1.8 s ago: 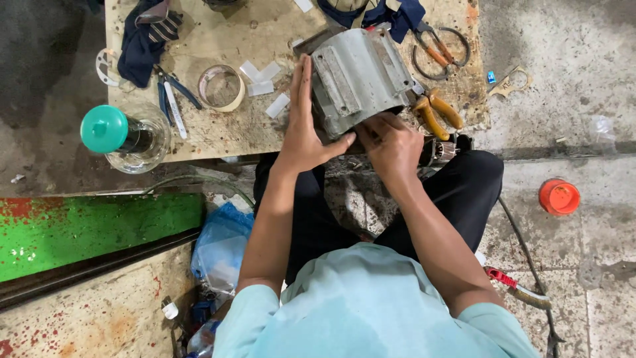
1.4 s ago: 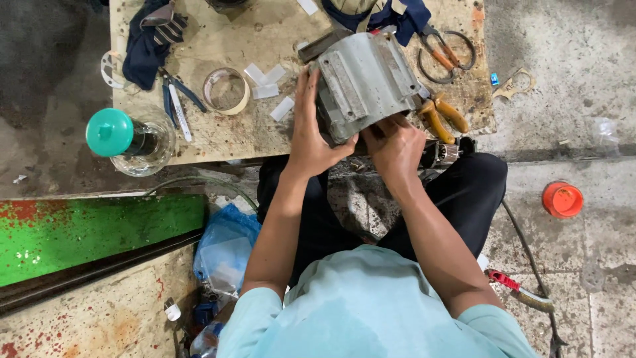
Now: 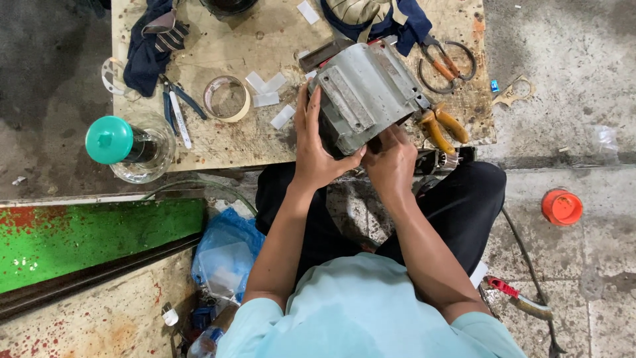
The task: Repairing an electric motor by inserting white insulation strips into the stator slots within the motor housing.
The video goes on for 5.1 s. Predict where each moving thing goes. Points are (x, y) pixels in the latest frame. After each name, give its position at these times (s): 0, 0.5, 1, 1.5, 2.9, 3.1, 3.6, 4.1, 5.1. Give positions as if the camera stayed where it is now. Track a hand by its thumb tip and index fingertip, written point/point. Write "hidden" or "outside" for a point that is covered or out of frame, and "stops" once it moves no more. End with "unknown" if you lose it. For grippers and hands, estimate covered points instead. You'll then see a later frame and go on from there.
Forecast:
yellow-handled needle-nose pliers: (436, 121) (436, 121) (436, 121) (436, 121) (436, 121) (431, 123) (460, 122) (432, 180) (443, 184)
white insulation strip: (283, 116) (283, 116) (283, 116) (283, 116) (283, 116) (283, 116) (311, 163) (371, 188) (393, 177)
left hand: (368, 144)/(320, 87) (364, 140)/(317, 80) (360, 141)/(318, 81) (363, 155)/(317, 83) (280, 85)/(275, 89) (309, 159)/(289, 132) (308, 163)/(307, 160) (365, 177)/(369, 186) (374, 189)/(388, 176)
right hand: (371, 151)/(377, 134) (366, 143)/(377, 132) (367, 136)/(372, 136) (366, 145)/(376, 136) (430, 126)/(436, 117) (414, 142)/(429, 123) (455, 134)/(471, 122) (405, 179)/(416, 154) (408, 169)/(414, 182)

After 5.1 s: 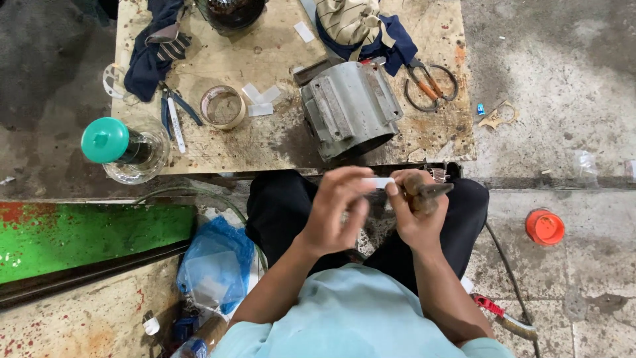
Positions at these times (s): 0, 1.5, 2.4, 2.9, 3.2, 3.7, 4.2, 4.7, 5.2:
yellow-handled needle-nose pliers: (424, 193) (395, 185) (396, 185) (405, 180) (403, 181) (407, 186) (411, 174) (402, 189) (374, 175)
white insulation strip: (378, 183) (366, 172) (372, 174) (374, 172) (375, 169) (385, 169) (377, 158) (366, 156) (355, 154)
left hand: (361, 197)/(374, 184) (363, 174)/(368, 170) (365, 179)/(370, 171) (368, 175)/(371, 167) (369, 171)/(368, 166) (376, 166)/(382, 169) (368, 157)/(374, 151) (374, 174)/(373, 177) (351, 157)/(351, 145)
right hand: (393, 179)/(399, 191) (367, 181)/(371, 176) (378, 174)/(375, 176) (382, 172)/(381, 174) (377, 175)/(378, 172) (382, 175)/(385, 176) (379, 163)/(383, 160) (372, 184)/(376, 184) (360, 191)/(360, 178)

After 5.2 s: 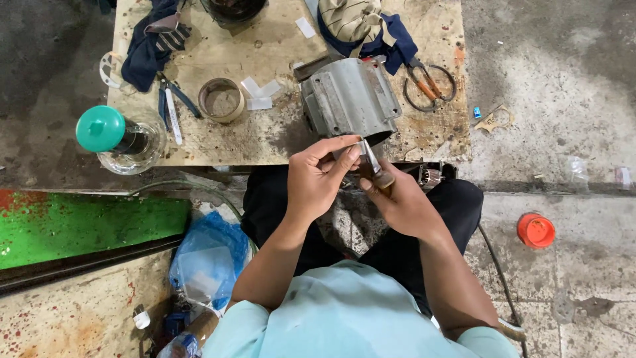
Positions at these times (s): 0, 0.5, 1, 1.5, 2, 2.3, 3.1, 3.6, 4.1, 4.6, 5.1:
yellow-handled needle-nose pliers: (377, 170) (390, 172) (425, 168) (412, 179) (406, 173) (409, 177) (406, 190) (407, 182) (395, 172) (392, 170) (419, 129)
white insulation strip: (359, 148) (364, 153) (384, 167) (380, 173) (382, 165) hidden hidden hidden (374, 153) (377, 153) (377, 170)
left hand: (354, 152)/(354, 139) (365, 157)/(360, 150) (379, 167)/(371, 164) (376, 170)/(381, 165) (375, 165)/(380, 160) (386, 167)/(387, 158) (379, 165)/(386, 171) (379, 164)/(381, 165) (370, 156)/(369, 143) (374, 158)/(374, 141) (369, 171)/(368, 145)
right hand: (362, 186)/(362, 173) (364, 182)/(362, 173) (394, 161)/(406, 182) (383, 178)/(387, 174) (388, 161)/(387, 159) (393, 166)/(391, 162) (387, 175)/(388, 172) (385, 172)/(385, 167) (380, 188)/(373, 172) (374, 180)/(380, 153) (405, 141)/(409, 123)

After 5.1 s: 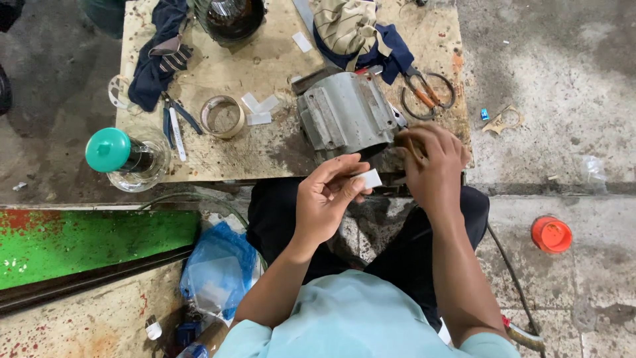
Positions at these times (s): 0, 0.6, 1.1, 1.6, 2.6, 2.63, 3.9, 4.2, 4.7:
white insulation strip: (368, 179) (383, 214) (386, 200) (390, 201) (380, 185) (380, 184) (383, 193) (380, 189) (367, 178)
left hand: (360, 181)/(358, 155) (382, 209)/(386, 180) (383, 204)/(382, 196) (388, 203)/(385, 195) (373, 190)/(368, 182) (374, 189)/(367, 185) (370, 194)/(383, 191) (373, 192)/(387, 189) (365, 184)/(359, 168)
right hand: (398, 148)/(400, 131) (386, 212)/(387, 209) (394, 193)/(392, 191) (390, 197)/(396, 192) (375, 192)/(377, 179) (376, 191)/(378, 181) (385, 190)/(377, 183) (386, 182)/(380, 183) (369, 184)/(372, 178)

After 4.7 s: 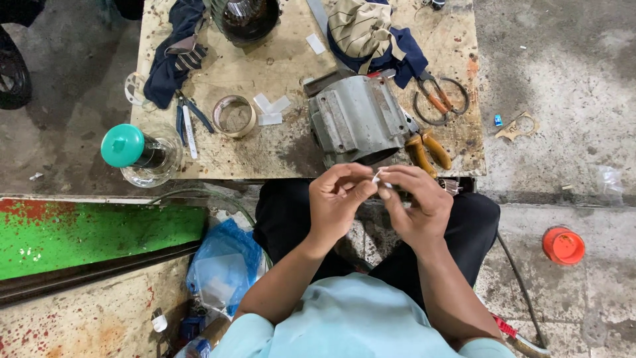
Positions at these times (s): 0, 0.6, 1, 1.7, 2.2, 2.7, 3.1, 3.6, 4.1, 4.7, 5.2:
grey metal motor housing: (358, 121) (358, 121) (358, 121) (363, 115) (364, 120) (348, 129) (342, 127) (334, 127) (329, 129) stops
white insulation strip: (377, 178) (386, 189) (382, 189) hidden hidden hidden hidden hidden hidden hidden hidden
left hand: (375, 184)/(368, 168) (376, 192)/(375, 180) (372, 191)/(373, 183) (348, 113)/(350, 78) (343, 122)/(346, 94) (321, 134)/(326, 110) (312, 132)/(313, 104) (300, 112)/(312, 100) (302, 118)/(303, 109) (292, 122)/(305, 119) (300, 120)/(313, 125)
right hand: (379, 185)/(382, 179) (376, 195)/(381, 180) (373, 193)/(379, 184) (363, 164)/(366, 155) (362, 163)/(374, 146) (361, 164)/(366, 158) (355, 168)/(361, 163) (344, 166)/(353, 152) (346, 163)/(352, 150) (358, 156)/(360, 156) (359, 156)/(362, 157)

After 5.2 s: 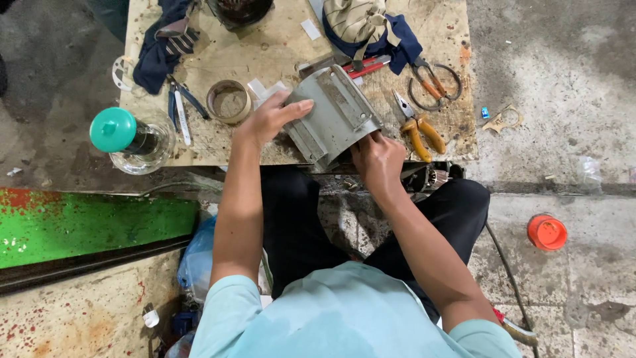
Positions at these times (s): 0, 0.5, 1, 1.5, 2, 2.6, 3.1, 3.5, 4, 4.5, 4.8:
grey metal motor housing: (330, 117) (344, 119) (376, 105) stops
yellow-handled needle-nose pliers: (416, 127) (418, 134) (444, 123) (432, 140) (462, 145) (405, 196) (421, 172) (432, 159) (430, 148) (422, 167) (422, 171)
white insulation strip: (271, 104) (271, 104) (271, 104) (272, 113) (319, 164) (348, 168) (377, 171) (388, 168) (385, 155) (386, 163) (389, 165)
left hand: (302, 106)/(314, 112) (366, 135)/(321, 87) (342, 115)/(351, 81) (306, 135)/(283, 116) (317, 162)/(322, 160) (376, 182)/(381, 192) (393, 184)/(381, 161) (380, 169)/(383, 163) (379, 164)/(381, 146) (381, 168)/(384, 156) (381, 172)/(384, 163)
right hand: (360, 145)/(363, 145) (409, 136)/(428, 117) (443, 130)/(458, 104) (417, 139)/(437, 115) (424, 142)/(468, 115) (375, 196)/(372, 181) (392, 170)/(398, 174) (397, 161)/(390, 167) (402, 147)/(401, 166) (389, 164)/(400, 185) (388, 166)/(392, 166)

